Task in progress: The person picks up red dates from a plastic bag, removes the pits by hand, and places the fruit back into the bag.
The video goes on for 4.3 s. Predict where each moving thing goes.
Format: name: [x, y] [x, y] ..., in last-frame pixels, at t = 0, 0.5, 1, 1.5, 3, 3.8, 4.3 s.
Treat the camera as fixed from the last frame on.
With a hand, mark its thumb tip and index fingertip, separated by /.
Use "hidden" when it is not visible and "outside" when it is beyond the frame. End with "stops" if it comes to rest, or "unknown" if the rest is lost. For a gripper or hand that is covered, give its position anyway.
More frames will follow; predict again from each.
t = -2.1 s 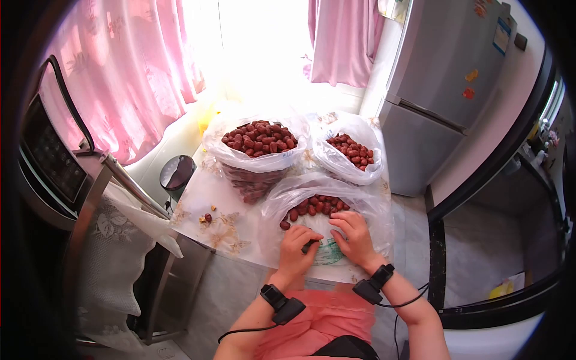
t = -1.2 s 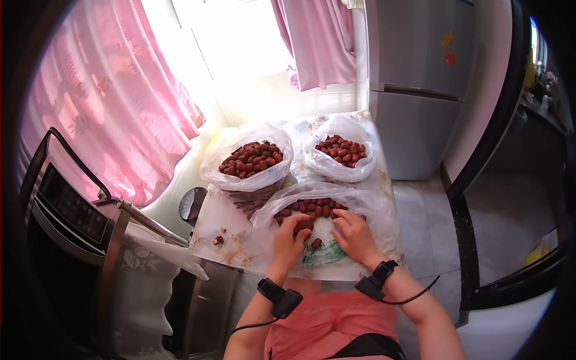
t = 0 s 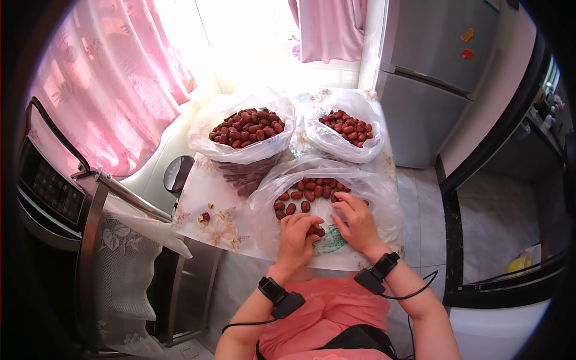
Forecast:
red date: [317, 231] [314, 224] [313, 237] [310, 231] [305, 234] [306, 228] [311, 229]
left hand: [315, 237]/[321, 221] [316, 231]/[315, 218] [316, 241]/[313, 232] [312, 238]/[311, 229] [309, 236]/[309, 229] [305, 231]/[303, 222] [307, 233]/[308, 223]

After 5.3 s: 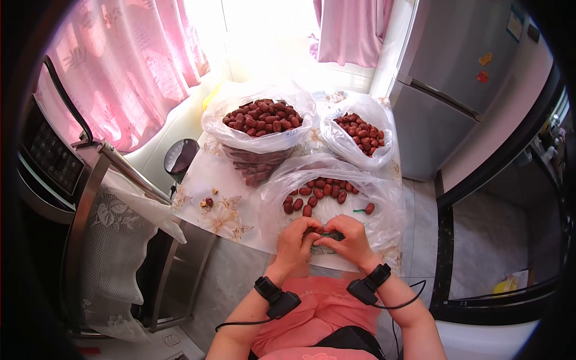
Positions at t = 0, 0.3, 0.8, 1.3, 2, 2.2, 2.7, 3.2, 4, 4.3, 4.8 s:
red date: [317, 231] [316, 232] [304, 237] hidden hidden hidden hidden hidden hidden hidden hidden
red date: [307, 211] [307, 211] [307, 211] [307, 211] [307, 211] [308, 212] [317, 221] [316, 226] [315, 225] [316, 225] [312, 227]
left hand: [312, 234]/[316, 227] [313, 235]/[317, 227] [300, 238]/[314, 226] [240, 134]/[229, 116] [308, 245]/[317, 235] [312, 222]/[314, 209] [316, 228]/[321, 213] [319, 234]/[317, 220] [315, 231]/[316, 220] [315, 230]/[316, 218] [309, 230]/[315, 221]
right hand: [316, 242]/[328, 231] [315, 244]/[328, 234] [314, 245]/[328, 235] [314, 244]/[329, 235] [318, 235]/[328, 233] [319, 234]/[329, 232] stops

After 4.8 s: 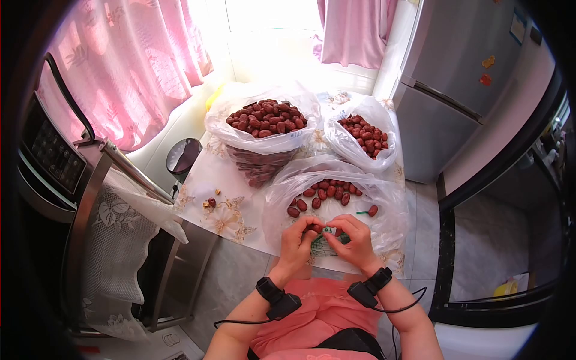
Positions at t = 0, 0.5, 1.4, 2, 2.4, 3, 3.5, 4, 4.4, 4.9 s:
red date: [315, 229] [313, 226] [282, 181] [252, 135] hidden hidden hidden hidden hidden hidden
red date: [301, 205] [301, 205] [301, 205] [301, 205] [301, 205] [318, 218] [332, 229] stops
left hand: [313, 231]/[318, 223] [312, 229]/[316, 223] [320, 193]/[331, 194] [257, 144]/[250, 128] [307, 186]/[311, 175] [301, 214]/[307, 205] [329, 234]/[333, 226] [328, 236]/[331, 226] [326, 237]/[329, 226] [327, 236]/[326, 226]
right hand: [326, 234]/[329, 225] [325, 234]/[329, 227] [327, 228]/[318, 227] [348, 228]/[348, 224] [348, 227]/[348, 222] [347, 228]/[347, 223] [343, 230]/[345, 224] [336, 239]/[340, 227] stops

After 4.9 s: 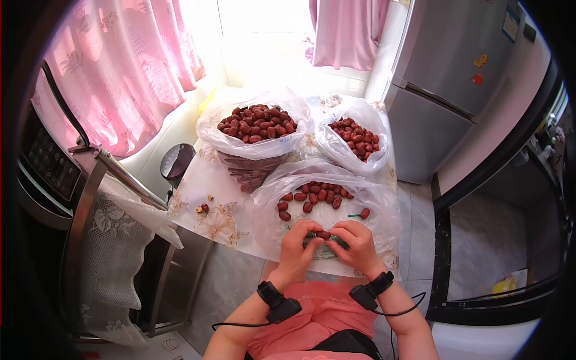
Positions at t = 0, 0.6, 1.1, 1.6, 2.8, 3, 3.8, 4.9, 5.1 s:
red date: [323, 235] [323, 235] [325, 235] [325, 233] [284, 220] [239, 124] hidden hidden hidden
red date: [283, 206] [283, 206] [283, 206] [283, 206] [283, 206] [283, 206] hidden [327, 230] [326, 232]
left hand: [319, 239]/[318, 229] [322, 239]/[319, 230] [326, 241]/[321, 231] [323, 240]/[321, 230] [285, 228]/[283, 214] [243, 137]/[236, 120] [308, 211]/[312, 197] [325, 236]/[325, 224] [326, 237]/[324, 226]

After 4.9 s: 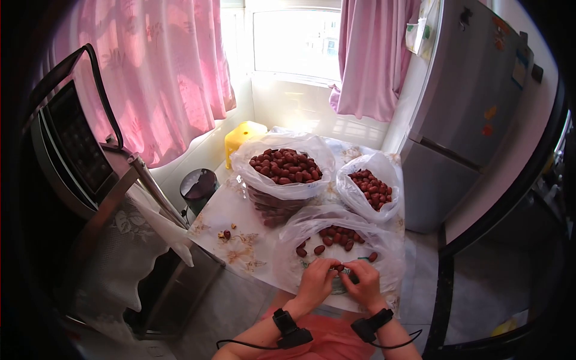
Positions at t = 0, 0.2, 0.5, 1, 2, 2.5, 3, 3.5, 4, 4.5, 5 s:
left hand: [335, 273]/[337, 263] [337, 274]/[336, 264] [334, 273]/[333, 264] [336, 274]/[333, 265] [333, 271]/[333, 266] [333, 273]/[331, 266] [332, 276]/[334, 268] [331, 277]/[331, 269] stops

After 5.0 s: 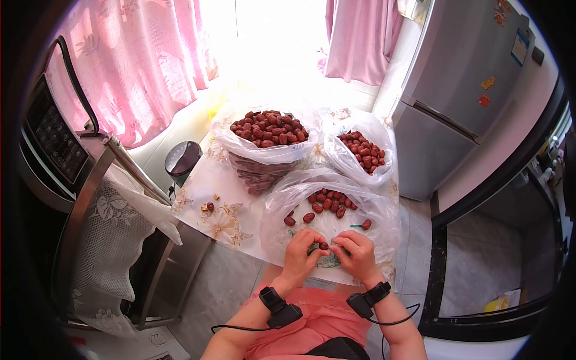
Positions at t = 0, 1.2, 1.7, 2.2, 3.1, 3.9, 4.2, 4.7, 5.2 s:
red date: [323, 246] [330, 241] [361, 227] hidden hidden hidden hidden hidden hidden
red date: [309, 217] [309, 217] [309, 217] [309, 217] hidden [319, 237] [323, 241] stops
left hand: [325, 251]/[321, 243] [325, 246]/[325, 237] [325, 244]/[324, 238] [323, 244]/[323, 239] [323, 226]/[324, 219] [319, 241]/[321, 231] [326, 247]/[321, 237] [320, 247]/[320, 237] [316, 247]/[319, 237]
right hand: [331, 247]/[335, 241] [332, 247]/[334, 237] [358, 233]/[364, 224] [374, 175]/[377, 165] [336, 234]/[336, 231] stops

